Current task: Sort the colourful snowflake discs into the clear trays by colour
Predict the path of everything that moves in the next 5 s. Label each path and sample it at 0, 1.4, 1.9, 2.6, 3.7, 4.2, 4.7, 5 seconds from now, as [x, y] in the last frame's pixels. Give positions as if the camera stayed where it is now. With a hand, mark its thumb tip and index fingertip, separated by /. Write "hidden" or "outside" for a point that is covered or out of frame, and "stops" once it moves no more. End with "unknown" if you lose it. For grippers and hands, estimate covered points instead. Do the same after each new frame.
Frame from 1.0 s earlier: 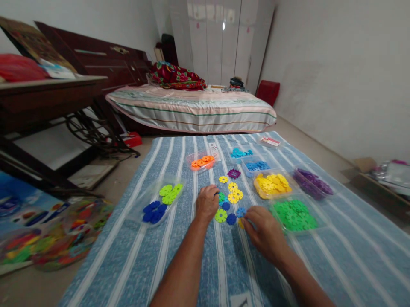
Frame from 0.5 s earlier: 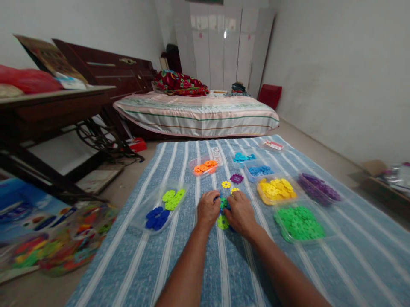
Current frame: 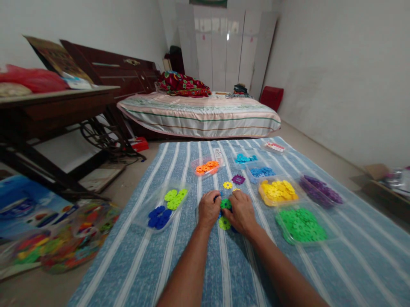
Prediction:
medium blue snowflake disc: hidden [216, 199] [217, 201] [249, 160] hidden hidden hidden hidden
left hand: [218, 197]/[222, 194] [213, 196]/[215, 192] [211, 202]/[214, 194] [250, 164]/[249, 161] [213, 213]/[210, 212] [245, 175]/[243, 174] [216, 217]/[217, 214] [222, 213]/[222, 212]
right hand: [225, 208]/[228, 205] [248, 206]/[244, 206] stops

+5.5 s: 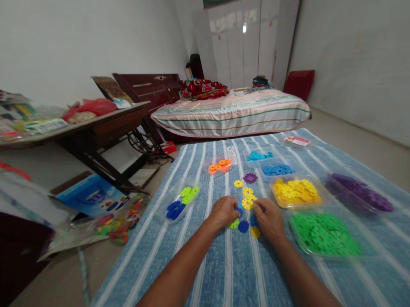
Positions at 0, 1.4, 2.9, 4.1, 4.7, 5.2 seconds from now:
navy snowflake disc: [243, 226] [243, 226] [169, 202] hidden hidden hidden
left hand: [237, 214]/[238, 212] [209, 213]/[209, 217] [170, 205]/[167, 210] [256, 235]/[255, 230] [253, 194]/[253, 194] [234, 208]/[234, 210]
right hand: [255, 204]/[252, 206] [255, 205]/[253, 206] [260, 199]/[256, 200] stops

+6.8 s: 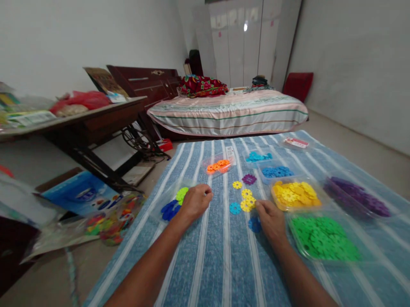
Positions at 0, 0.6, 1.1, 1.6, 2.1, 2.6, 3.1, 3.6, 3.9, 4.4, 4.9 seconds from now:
left hand: [210, 194]/[211, 197] [253, 195]/[248, 195] [252, 194]/[249, 194] [249, 189]/[245, 189] [242, 198]/[240, 196] [254, 189]/[252, 186] [244, 194]/[245, 194] [245, 205]/[243, 202] [241, 198]/[241, 199] [257, 186]/[257, 188] [252, 227]/[252, 223]

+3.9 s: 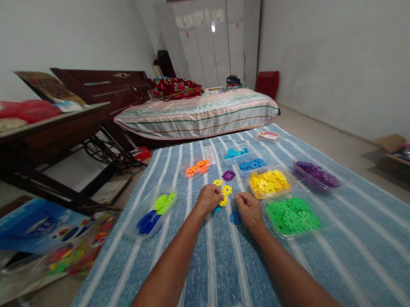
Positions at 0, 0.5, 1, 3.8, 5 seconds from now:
yellow snowflake disc: [227, 189] [227, 189] [227, 189] [227, 189] [236, 176]
left hand: [222, 197]/[221, 198] [234, 183]/[234, 185] [234, 223]/[234, 219] [282, 166]/[283, 168] [234, 178]/[233, 177]

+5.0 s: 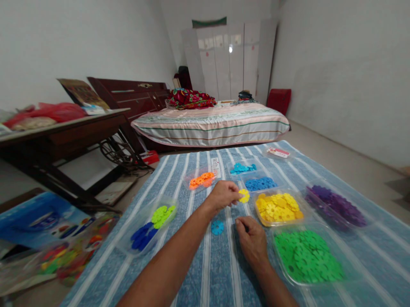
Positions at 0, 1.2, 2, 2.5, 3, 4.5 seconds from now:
clear tray of navy and lime discs: [152, 227] [152, 227] [152, 227] [152, 227] [152, 227] [222, 217]
left hand: [241, 197]/[239, 197] [226, 198]/[227, 198] [218, 231]/[219, 224] [220, 230]/[215, 227] [231, 167]/[229, 168] [220, 229]/[226, 229]
right hand: [239, 221]/[234, 226] [239, 221]/[234, 225] [239, 221]/[235, 225] [240, 220]/[234, 225] [238, 221]/[233, 228] [237, 243]/[233, 249]

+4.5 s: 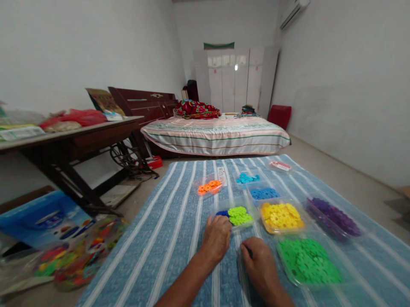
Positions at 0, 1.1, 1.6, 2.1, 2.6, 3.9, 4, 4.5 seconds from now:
clear tray of navy and lime discs: [233, 218] [247, 213] stops
clear tray of orange discs: [209, 187] hidden [224, 188] [235, 185] stops
clear tray of medium blue discs: [264, 194] [264, 194] [263, 191] [272, 190] [270, 186] stops
clear tray of turquoise discs: [247, 177] [247, 177] [247, 177] [247, 177] [247, 177] [247, 177] [247, 177] [259, 173]
right hand: [245, 246]/[241, 252] [246, 242]/[242, 247] [282, 187]/[281, 185] [290, 186]/[289, 185] [287, 198]/[286, 196] [283, 217]/[283, 210] [272, 186]/[268, 180] [268, 182]/[268, 178]

